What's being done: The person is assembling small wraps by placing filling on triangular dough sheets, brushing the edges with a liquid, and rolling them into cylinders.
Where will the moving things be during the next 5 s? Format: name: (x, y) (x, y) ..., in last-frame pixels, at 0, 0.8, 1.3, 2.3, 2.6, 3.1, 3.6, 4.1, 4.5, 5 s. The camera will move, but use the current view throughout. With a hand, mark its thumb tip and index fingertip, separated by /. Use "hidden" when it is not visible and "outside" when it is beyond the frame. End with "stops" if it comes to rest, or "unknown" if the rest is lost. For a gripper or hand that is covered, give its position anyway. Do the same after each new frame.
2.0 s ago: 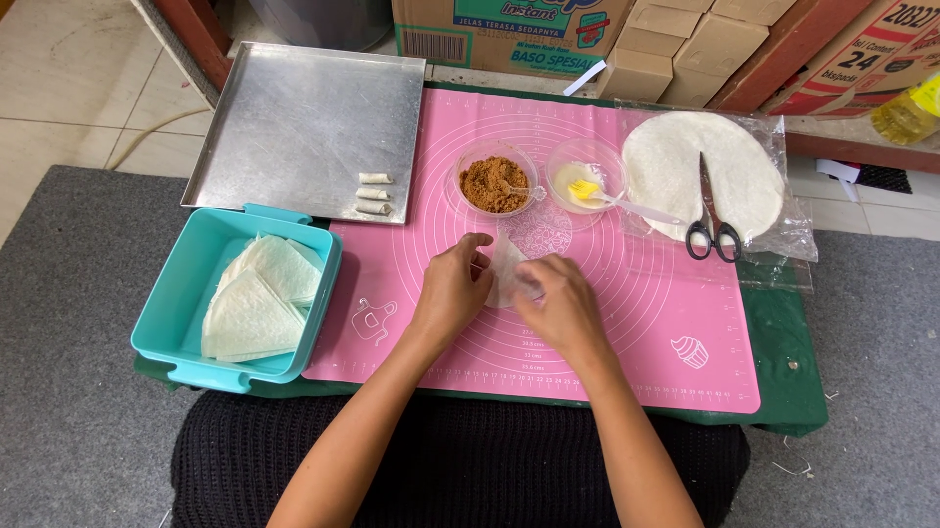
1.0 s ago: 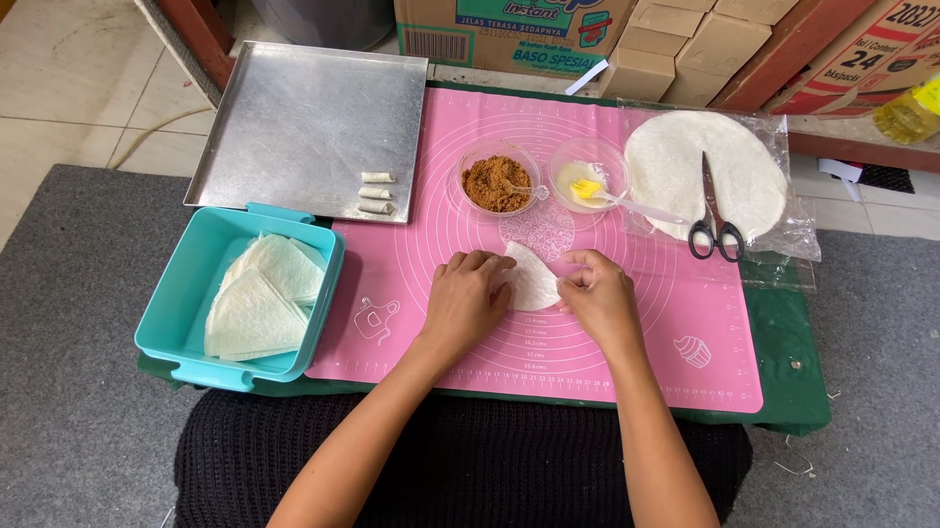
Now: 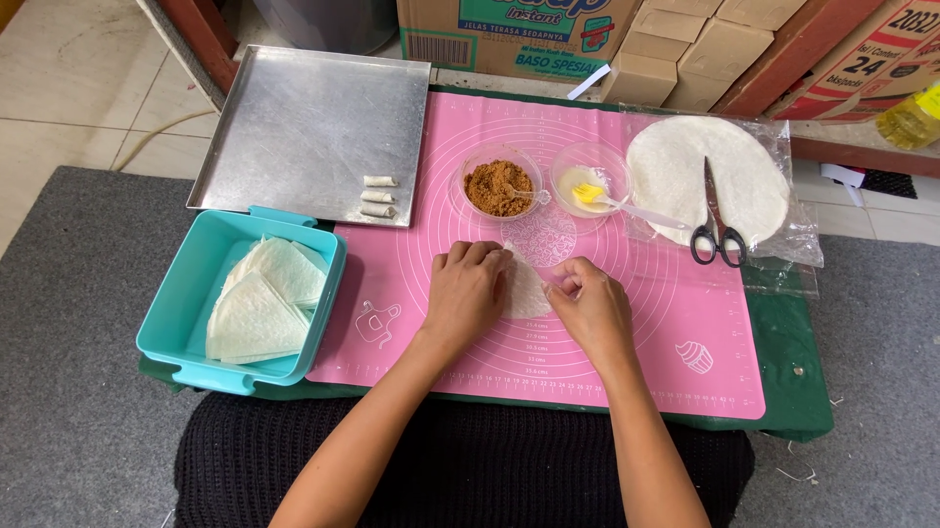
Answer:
small clear plastic spoon: (527, 195) (523, 193) (522, 186) (504, 192) (502, 197) (513, 190) (545, 227) (548, 288) stops
left hand: (499, 279)/(507, 260) (470, 200)/(456, 189) (470, 199)/(461, 192) (469, 196)/(462, 188) (468, 196)/(461, 187) (467, 195)/(461, 187) (450, 184)/(447, 194) (487, 295)/(492, 278) stops
right hand: (548, 293)/(553, 278) (541, 203)/(547, 201) (544, 190)/(542, 199) (521, 192)/(517, 204) (523, 199)/(519, 207) (542, 194)/(535, 205) (581, 226)/(574, 238) (577, 286)/(568, 291) (576, 293)/(570, 299) (572, 293)/(570, 297)

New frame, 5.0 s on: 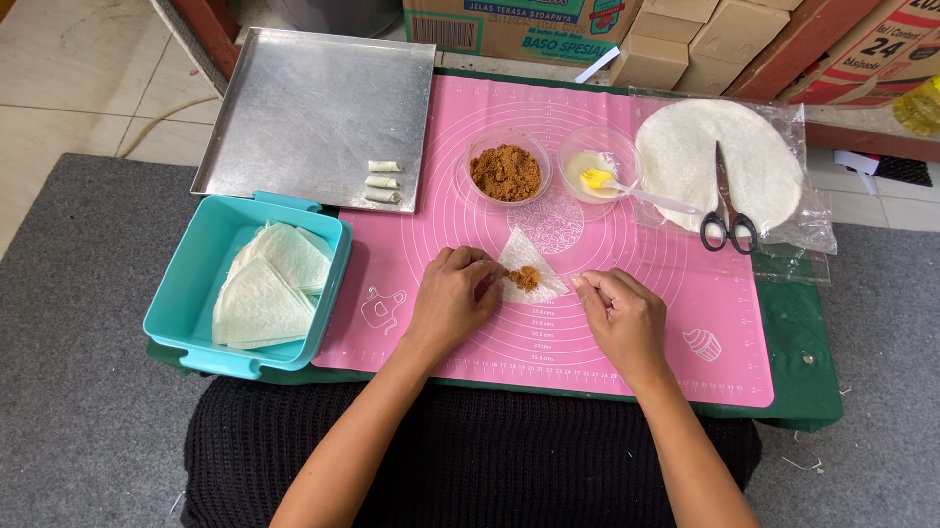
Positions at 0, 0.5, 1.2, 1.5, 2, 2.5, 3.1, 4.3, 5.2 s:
small clear plastic spoon: (551, 277) (538, 275) (533, 284) (540, 279) (548, 280) (575, 275) (563, 285) (527, 177) (532, 179)
left hand: (497, 286)/(499, 272) (493, 285)/(493, 272) (492, 284)/(493, 272) (492, 284)/(493, 271) (492, 285)/(494, 271) (498, 288)/(497, 272) (499, 289)/(498, 272) (495, 280)/(499, 269) (502, 272)/(517, 251)
right hand: (578, 279)/(577, 283) (568, 283)/(565, 286) (559, 300)/(561, 302) (567, 296)/(567, 296) (582, 293)/(577, 293) (605, 278)/(599, 282) (593, 280)/(589, 282) (544, 182)/(551, 185) (625, 240)/(630, 231)

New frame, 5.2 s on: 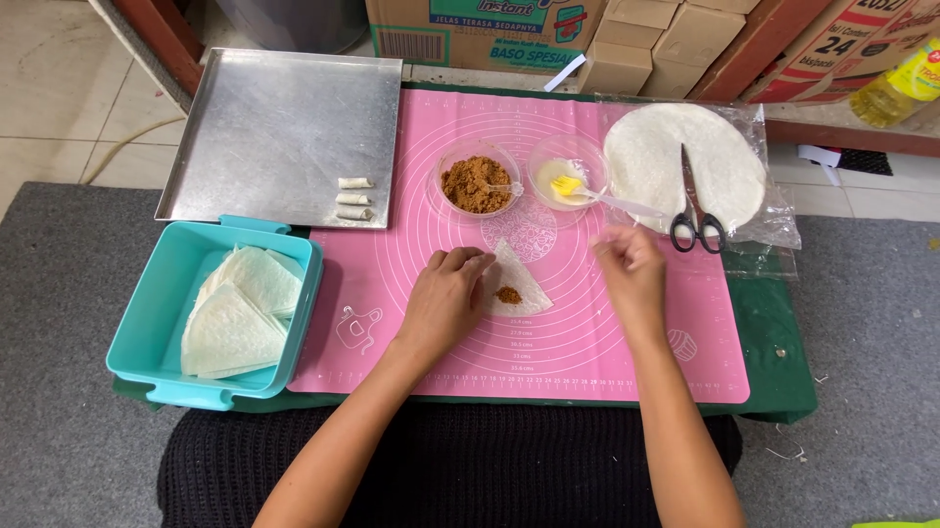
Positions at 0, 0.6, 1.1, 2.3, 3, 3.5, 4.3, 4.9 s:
yellow pastry brush with clear handle: (607, 201) (612, 181) (662, 182) (661, 178) (587, 234) (573, 234) stops
left hand: (477, 280)/(491, 259) (551, 211)/(563, 192) (556, 210)/(559, 201) (546, 220)/(555, 212) (476, 279)/(480, 267) (479, 285)/(482, 275) stops
right hand: (596, 243)/(601, 233) (632, 180)/(634, 168) (687, 181)/(689, 168) (729, 167)/(721, 163) (634, 231)/(634, 219) (613, 228)/(614, 226) stops

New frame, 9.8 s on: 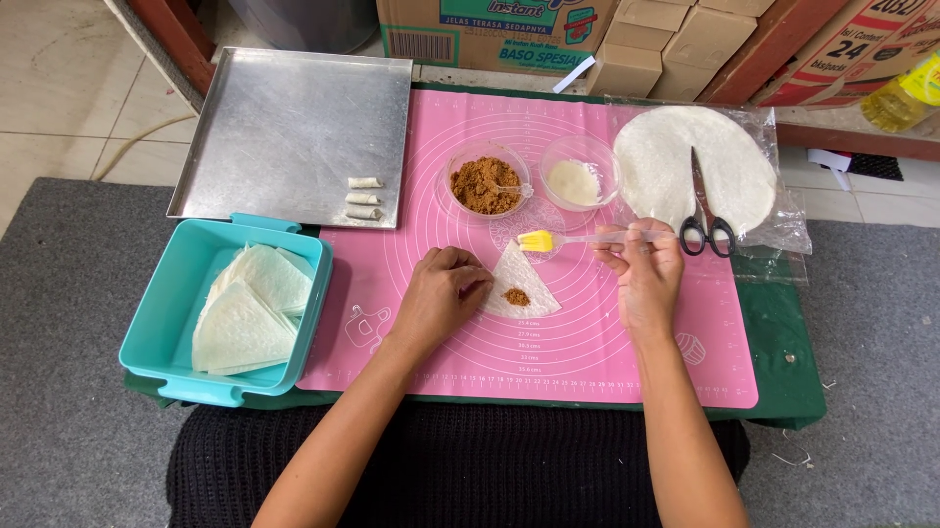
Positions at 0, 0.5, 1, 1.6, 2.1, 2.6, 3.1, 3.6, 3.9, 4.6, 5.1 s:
yellow pastry brush with clear handle: (592, 239) (641, 191) (624, 199) stops
left hand: (485, 287)/(489, 278) (485, 287)/(489, 277) (483, 286)/(489, 273) (477, 321)/(482, 301) (480, 314)/(481, 304) (484, 306)/(483, 297) (489, 304)/(487, 289) (485, 289)/(506, 246) (486, 292)/(498, 249) (482, 309)/(472, 310) (497, 309)/(490, 295)
right hand: (635, 231)/(638, 228) (678, 190)/(690, 188) (654, 226)/(673, 213) (531, 319)/(530, 320) (534, 315)/(538, 319) (533, 304)/(536, 303) (551, 292)/(534, 274) (559, 305)/(531, 283) (556, 307)/(532, 280) (523, 329)/(511, 315) (524, 329)/(509, 314)

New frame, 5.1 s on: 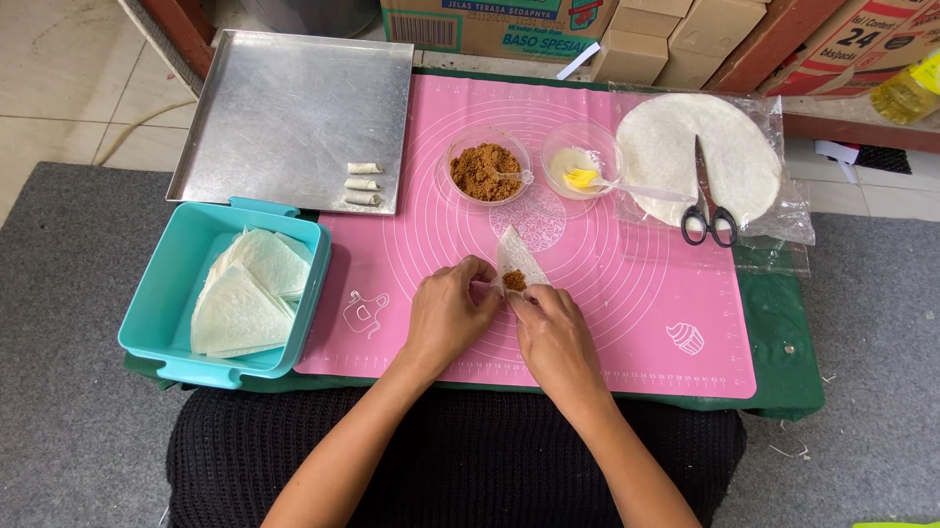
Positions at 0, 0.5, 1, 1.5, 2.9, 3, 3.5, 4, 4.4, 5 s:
left hand: (496, 296)/(489, 282) (492, 291)/(500, 268) (498, 284)/(506, 268) (501, 288)/(508, 260) (509, 286)/(512, 274) stops
right hand: (523, 317)/(508, 302) (521, 314)/(507, 303) (521, 315)/(508, 306) (524, 309)/(524, 300) (533, 318)/(520, 301) (549, 307)/(541, 291) (552, 298)/(557, 300) (533, 293)/(534, 293) (523, 296)/(525, 297) (526, 296)/(521, 293)

